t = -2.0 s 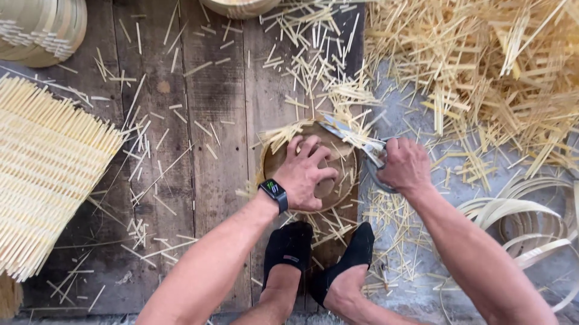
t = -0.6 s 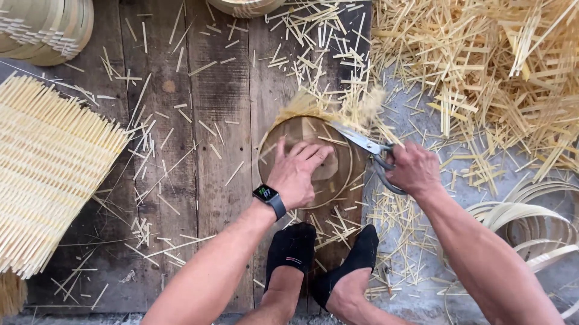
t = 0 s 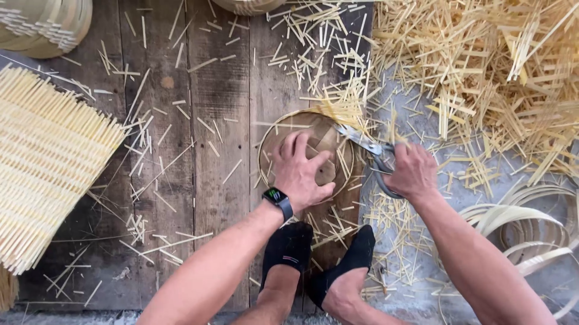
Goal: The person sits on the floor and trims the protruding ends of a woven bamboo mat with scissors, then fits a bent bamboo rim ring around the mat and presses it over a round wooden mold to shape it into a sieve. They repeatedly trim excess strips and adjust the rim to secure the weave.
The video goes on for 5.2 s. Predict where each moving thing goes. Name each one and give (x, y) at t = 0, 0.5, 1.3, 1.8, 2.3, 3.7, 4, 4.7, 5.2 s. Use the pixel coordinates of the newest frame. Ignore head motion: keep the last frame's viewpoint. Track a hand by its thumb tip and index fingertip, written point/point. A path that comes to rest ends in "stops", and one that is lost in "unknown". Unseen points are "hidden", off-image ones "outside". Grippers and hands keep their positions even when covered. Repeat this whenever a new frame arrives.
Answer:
large metal scissors: (373, 149) (363, 145) (364, 145) (418, 132) (425, 135) stops
round wooden mold with handle: (307, 158) (306, 159) (305, 163) (314, 166) (314, 166) (310, 156) (317, 167) (359, 204) (360, 217)
round woven bamboo sieve: (307, 157) (306, 159) (304, 163) (312, 162) (317, 164) (309, 156) (309, 156) (275, 147) (277, 105)
left hand: (330, 186)/(329, 159) (325, 195)/(327, 172) (315, 186)/(332, 161) (296, 115)/(288, 104) (324, 120)/(321, 122) (278, 175)/(281, 179) (279, 171)/(278, 164) (235, 110)/(236, 112) (269, 159)/(282, 144)
right hand: (379, 156)/(396, 151) (382, 160)/(394, 143) (377, 158)/(391, 145) (403, 164)/(428, 153) (359, 160)/(358, 160) (341, 178)/(338, 182) (349, 168)/(361, 163) (373, 190)/(374, 176) (369, 211)/(376, 183)

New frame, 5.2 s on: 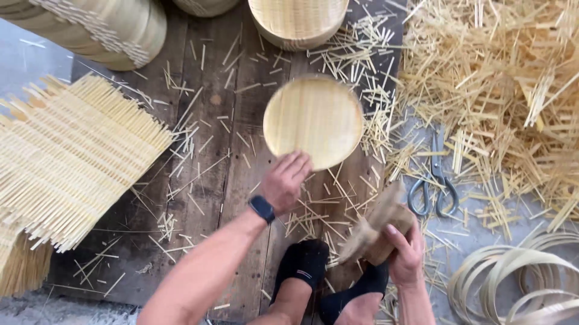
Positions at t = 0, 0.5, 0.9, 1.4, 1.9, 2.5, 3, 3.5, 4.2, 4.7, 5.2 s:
round wooden mold with handle: (377, 227) (341, 208) (343, 210) (341, 201) (310, 209) hidden hidden hidden hidden hidden hidden
round woven bamboo sieve: (313, 123) outside outside outside stops
woven bamboo mat: (77, 161) (77, 161) (77, 161) (69, 134) (221, 138) (328, 186) (333, 165) (364, 169) stops
bamboo rim ring: hidden hidden hidden hidden hidden hidden hidden outside (549, 288) outside (408, 319)
left hand: (296, 172)/(310, 159) (303, 29)/(310, 30) (308, 42)/(307, 21) (146, 171)/(124, 147) (216, 216)/(226, 198) (272, 182)/(270, 174) (270, 160)/(269, 150) (274, 148)/(249, 120) (264, 142)/(251, 123) (292, 153)/(286, 136) (387, 225)/(374, 246)
right hand: (384, 229)/(392, 206) (364, 233)/(363, 210) (361, 232)/(364, 214) (368, 215)/(368, 200) (403, 211)/(362, 198) (360, 201)/(365, 192) (367, 184)/(382, 178) (551, 305)/(561, 323) (530, 281)/(527, 271) outside (405, 266)/(415, 265)

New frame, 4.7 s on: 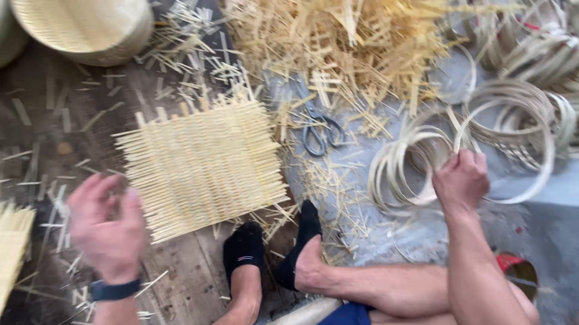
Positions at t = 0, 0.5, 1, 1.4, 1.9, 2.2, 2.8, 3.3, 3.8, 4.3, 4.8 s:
woven bamboo mat: (201, 167) (201, 167) (201, 167) (201, 167) (201, 167) (201, 167) (201, 167) (201, 167) (201, 167) (206, 159) (208, 158)
bamboo rim ring: (505, 150) (289, 263) (277, 251) (232, 211) (198, 124) (217, 156) (216, 160) (214, 163) (213, 174) (222, 164) (223, 165)
left hand: (134, 192)/(116, 181) (237, 201)/(243, 224) (207, 177)/(236, 210) (154, 174)/(166, 192) (101, 113)/(109, 97) (168, 172)/(163, 172) (168, 176)/(163, 167) (170, 182)/(162, 177) (166, 178)/(160, 170) (197, 118)/(197, 117) (199, 126)/(200, 120)
right hand: (450, 156)/(451, 161) (252, 224)/(254, 218) (241, 206)/(246, 187) (293, 153)/(283, 171) (265, 119)/(267, 110) (262, 142)/(256, 126) (255, 138)/(259, 133) (254, 143)/(260, 137) (244, 166)/(252, 140) (213, 223)/(199, 180) (215, 221)/(200, 185)

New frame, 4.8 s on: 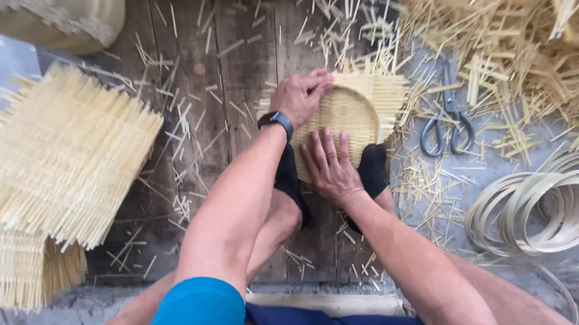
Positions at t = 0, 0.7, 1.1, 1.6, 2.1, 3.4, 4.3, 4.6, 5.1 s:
large metal scissors: (449, 113) (449, 113) (449, 113) (449, 113) (443, 140) (426, 145) (417, 144) (436, 142) (423, 150)
round wooden mold with handle: hidden hidden hidden (344, 147) (344, 155) (352, 149) (359, 155) (353, 150) (354, 146)
woven bamboo mat: (337, 126) (329, 115) (394, 109) (384, 170) (365, 154) (393, 154) (411, 158) (403, 153) (410, 150)
bamboo rim ring: (335, 132) (323, 129) (353, 96) (342, 150) (343, 157) (352, 150) (357, 156) (352, 150) (353, 146)
left hand: (329, 80)/(331, 74) (318, 77)/(310, 86) (353, 112)/(355, 76) (372, 159)/(330, 120) (360, 171)/(361, 136) (358, 163)/(372, 120) (369, 175)/(392, 126) (377, 159)/(360, 89) (373, 163)/(340, 106)
right hand: (303, 182)/(304, 143) (346, 77)/(340, 82) (572, 134)/(565, 126) (448, 163)/(455, 154) (429, 167)/(444, 156) (422, 154)/(435, 154) (416, 153)/(424, 151) (411, 160)/(432, 148) (421, 156)/(425, 157)

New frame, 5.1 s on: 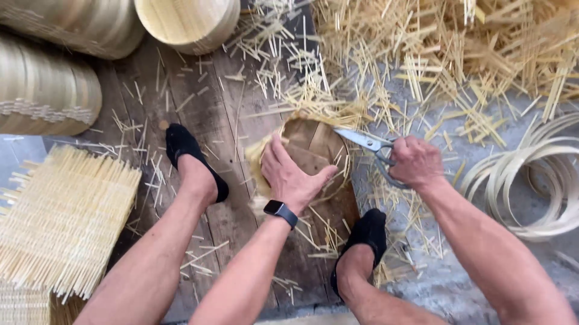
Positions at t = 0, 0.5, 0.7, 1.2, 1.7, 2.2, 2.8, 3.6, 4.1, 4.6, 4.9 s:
large metal scissors: (376, 146) (363, 144) (359, 143) (370, 140) (365, 138) (357, 137) (367, 142) (363, 149) (351, 153) (349, 147) (372, 151)
round wooden mold with handle: (307, 158) (306, 160) (304, 163) (307, 161) (309, 166) (308, 168) (306, 169) (303, 181) stops
woven bamboo mat: (303, 158) (302, 160) (300, 163) (305, 158) (308, 163) (308, 167) (306, 169) (303, 180) stops
bamboo rim ring: (306, 158) (304, 160) (302, 163) (307, 160) (309, 165) (308, 168) (306, 169) (303, 180) stops
left hand: (332, 169)/(281, 126) (318, 186)/(290, 131) (315, 194)/(298, 133) (316, 183)/(288, 134) (313, 184)/(304, 137) (301, 186)/(318, 142) (317, 193)/(326, 163) (324, 212)/(317, 203) (323, 212)/(312, 207) (311, 192)/(315, 157) (312, 198)/(323, 169)
right hand: (395, 150)/(401, 149) (379, 149)/(394, 141) (384, 151)/(394, 142) (393, 146)/(404, 141) (386, 140)/(395, 135) (375, 145)/(390, 134) (389, 144)/(397, 144) (380, 155)/(393, 153) (377, 153)/(382, 151) (377, 151)/(378, 141) (388, 159)/(395, 159)

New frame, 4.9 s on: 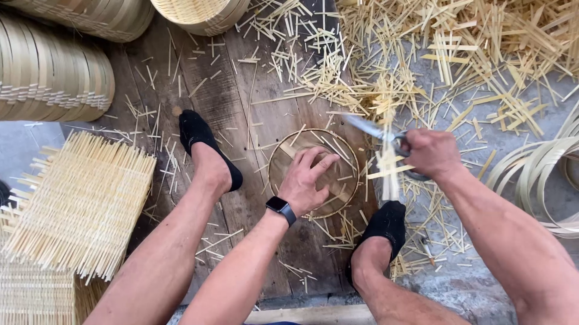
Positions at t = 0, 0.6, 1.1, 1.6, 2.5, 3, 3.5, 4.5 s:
large metal scissors: (389, 138) (438, 106) stops
round wooden mold with handle: (315, 172) (317, 184) (317, 184) (318, 179) (317, 163) (329, 179) (422, 163) (439, 182)
woven bamboo mat: (315, 172) (317, 182) (316, 182) (319, 181) (315, 165) (316, 173) (291, 158) outside
bamboo rim ring: (315, 172) (317, 181) (316, 182) (319, 181) (315, 165) (316, 173) (291, 158) outside
left hand: (326, 187)/(338, 157) (334, 138)/(320, 137) (339, 141)/(329, 140) (277, 177)/(278, 179) (298, 193)/(301, 188) (285, 169)/(294, 155) (256, 137)/(246, 131) (180, 32)/(191, 21)
right hand: (406, 147)/(413, 146) (353, 177)/(361, 172) (355, 176)/(362, 175) (359, 186)/(361, 185) (355, 182)/(361, 178) (339, 179)/(354, 162) (449, 162)/(426, 153) (462, 174)/(453, 159)

